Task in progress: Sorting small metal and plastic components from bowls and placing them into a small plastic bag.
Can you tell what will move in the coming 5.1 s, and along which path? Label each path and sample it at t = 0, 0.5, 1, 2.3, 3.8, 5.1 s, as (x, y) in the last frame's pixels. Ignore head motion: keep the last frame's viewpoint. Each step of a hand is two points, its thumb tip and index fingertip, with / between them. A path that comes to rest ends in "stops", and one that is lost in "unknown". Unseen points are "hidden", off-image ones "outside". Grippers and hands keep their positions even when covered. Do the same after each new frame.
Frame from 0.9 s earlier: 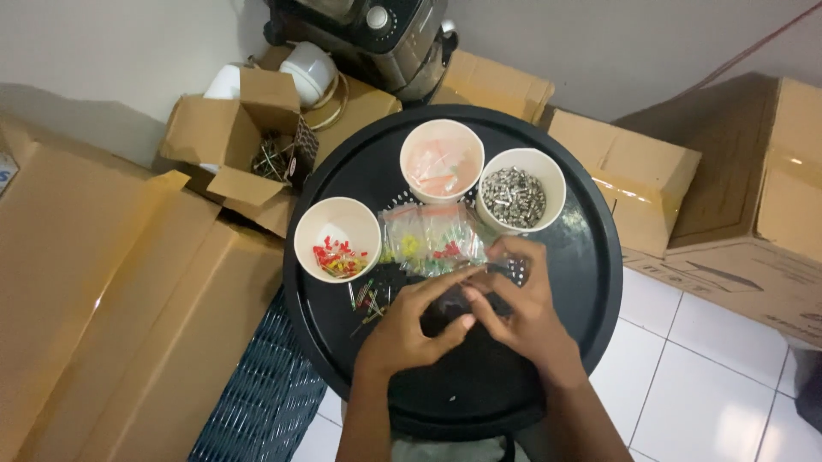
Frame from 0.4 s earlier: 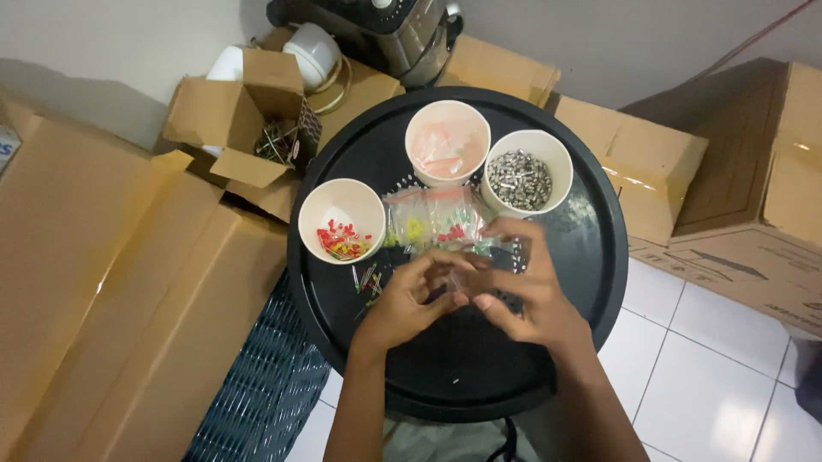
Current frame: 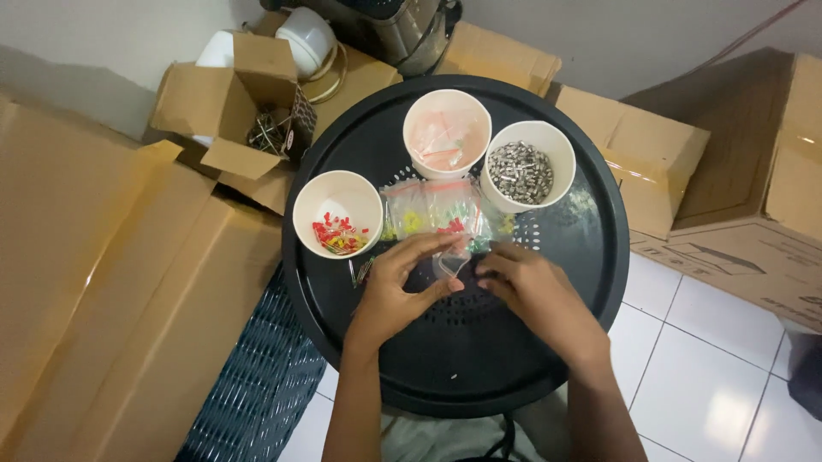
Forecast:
small clear plastic zip bag: (450, 266) (449, 264) (458, 266) (468, 262) (470, 267) (460, 265)
left hand: (466, 281)/(460, 236) (466, 279)/(461, 235) (471, 280)/(466, 239) (482, 277)/(473, 235) (483, 281)/(477, 244) (480, 279)/(467, 240)
right hand: (485, 280)/(475, 271) (470, 262)/(482, 250) (478, 258)/(472, 257) (498, 253)/(512, 246) (475, 273)/(469, 265) (459, 286)/(449, 278)

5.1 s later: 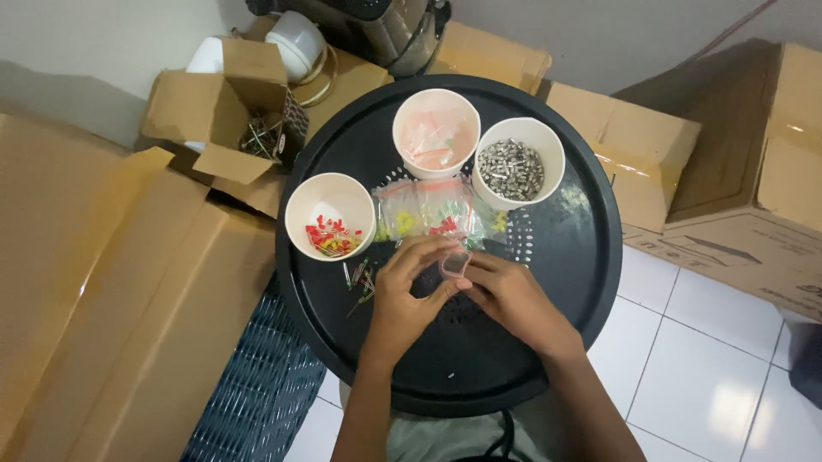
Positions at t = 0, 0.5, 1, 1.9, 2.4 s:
small red LED: hidden hidden hidden (470, 255) (446, 260)
right hand: (454, 286)/(444, 278) (476, 257)/(495, 247) (454, 267)/(449, 265) (468, 256)/(485, 250) (445, 288)/(434, 266)

